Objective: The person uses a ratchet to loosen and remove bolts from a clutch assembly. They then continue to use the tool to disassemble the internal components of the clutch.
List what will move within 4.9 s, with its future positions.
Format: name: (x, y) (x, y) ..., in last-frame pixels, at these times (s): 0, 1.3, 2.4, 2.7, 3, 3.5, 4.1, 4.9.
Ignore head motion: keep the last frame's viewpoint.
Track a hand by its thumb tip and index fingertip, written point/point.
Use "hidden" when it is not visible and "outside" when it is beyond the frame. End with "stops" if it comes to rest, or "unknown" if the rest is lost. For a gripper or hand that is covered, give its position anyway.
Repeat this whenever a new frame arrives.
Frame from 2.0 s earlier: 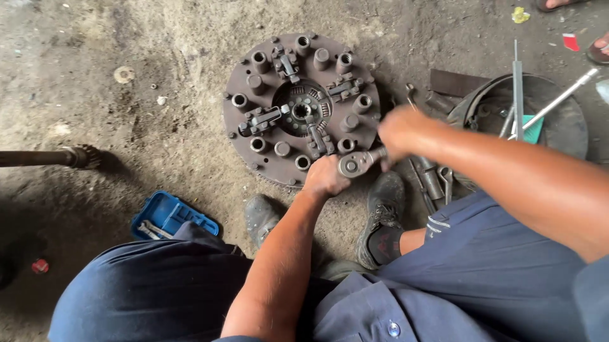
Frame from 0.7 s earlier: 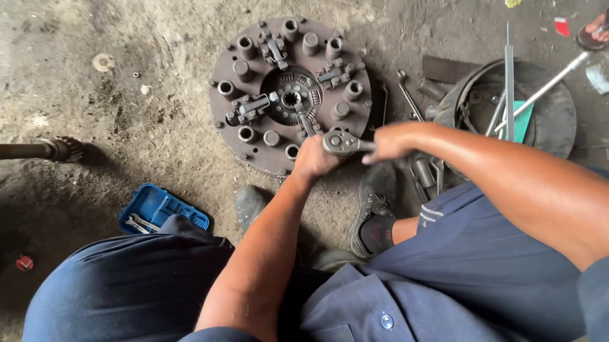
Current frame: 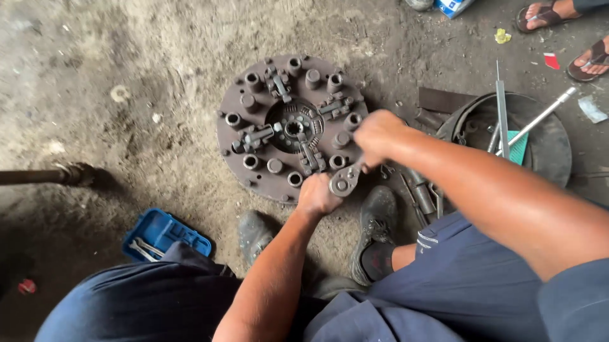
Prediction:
silver ratchet wrench with black grip: (362, 161) (379, 191) (348, 144) (382, 176) (381, 199) (323, 161) (382, 198) (360, 156)
left hand: (344, 190)/(335, 190) (343, 193)/(337, 189) (343, 193)/(337, 193) (346, 191)/(341, 190) (347, 194)/(340, 192) (348, 196)/(344, 192) (357, 190)/(351, 184) (357, 190)/(346, 190)
right hand: (369, 172)/(378, 155) (377, 209)/(402, 199) (365, 132)/(365, 128) (384, 186)/(403, 177) (371, 216)/(403, 223) (307, 148)/(310, 151) (372, 201)/(403, 211) (369, 147)/(373, 143)

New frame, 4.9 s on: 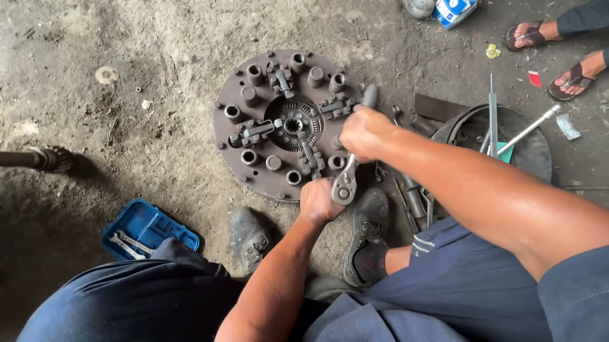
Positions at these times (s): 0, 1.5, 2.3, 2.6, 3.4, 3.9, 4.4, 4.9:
silver ratchet wrench with black grip: (353, 160) (373, 150) (303, 35) (299, 26) (258, 96) (297, 33) (257, 91) (308, 45)
left hand: (348, 194)/(337, 193) (342, 187)/(334, 178) (273, 38)/(267, 39) (270, 43)/(263, 44) (272, 68)/(273, 74) (279, 64)/(273, 63) (278, 66)/(274, 70) (278, 71)/(271, 79)
right hand: (363, 151)/(367, 147) (369, 154)/(376, 144) (301, 45)/(310, 39) (300, 37)/(307, 31) (246, 106)/(248, 107) (311, 36)/(318, 26) (250, 98)/(252, 105) (321, 52)/(325, 42)

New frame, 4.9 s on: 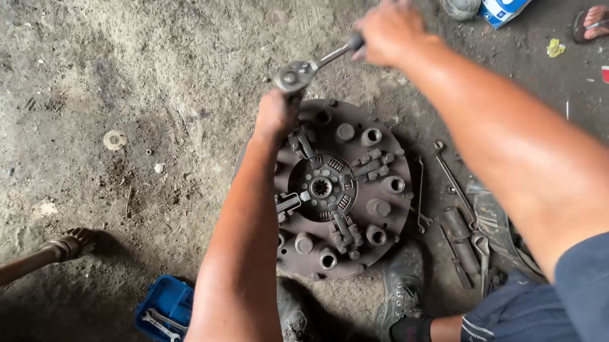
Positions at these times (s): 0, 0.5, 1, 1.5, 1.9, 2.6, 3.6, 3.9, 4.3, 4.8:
silver ratchet wrench with black grip: (338, 52) (293, 134) (338, 69) (309, 125) (321, 116) (282, 136) (302, 130) (311, 121) (343, 71) (283, 122)
left hand: (300, 87)/(293, 94) (302, 92)/(296, 94) (302, 89)/(294, 85) (292, 92)/(291, 89) (289, 92)/(283, 96) (296, 93)/(292, 89) (289, 82)/(292, 85) (293, 90)/(289, 87) (295, 79)/(290, 83) (299, 82)/(293, 84)
right hand: (356, 64)/(360, 47) (288, 158)/(293, 165) (365, 86)/(366, 74) (310, 154)/(313, 155) (333, 163)/(342, 158) (282, 158)/(277, 158) (297, 165)/(300, 168) (309, 170)/(323, 172) (368, 94)/(373, 71) (281, 152)/(274, 161)

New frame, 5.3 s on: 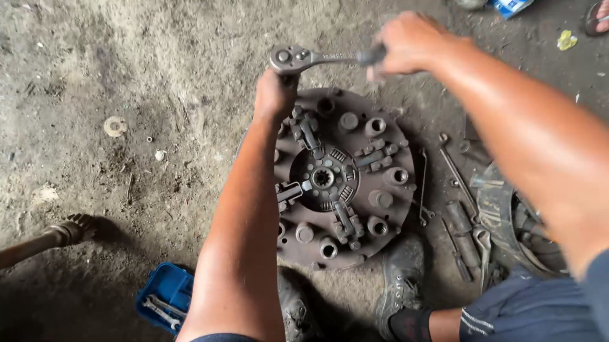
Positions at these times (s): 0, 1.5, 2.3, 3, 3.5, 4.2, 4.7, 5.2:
silver ratchet wrench with black grip: (341, 58) (284, 123) (340, 97) (348, 48) (297, 118) (342, 70) (281, 109) (342, 78)
left hand: (296, 76)/(293, 70) (300, 85)/(295, 83) (298, 78)/(297, 75) (298, 77)/(296, 74) (289, 66)/(296, 68) (296, 70)/(295, 68) (291, 69)/(293, 76) (297, 71)/(292, 73)
right hand: (373, 87)/(381, 65) (287, 145)/(278, 146) (354, 135)/(358, 127) (381, 72)/(389, 51) (294, 143)/(291, 146) (367, 97)/(372, 77) (273, 135)/(272, 147) (364, 100)/(373, 91)

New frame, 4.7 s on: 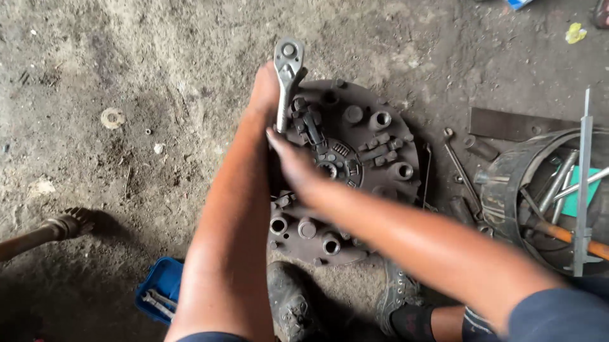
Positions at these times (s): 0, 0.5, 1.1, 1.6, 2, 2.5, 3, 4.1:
silver ratchet wrench with black grip: (283, 112) (344, 81) (303, 115) (346, 85) (283, 112) (339, 69) (282, 112) (281, 117)
right hand: (275, 138)/(274, 150) (366, 103)/(374, 94) (301, 156)/(309, 157) (360, 106)/(368, 104) (279, 137)/(275, 145) (371, 104)/(384, 82) (279, 139)/(273, 152) (276, 145)/(269, 145)

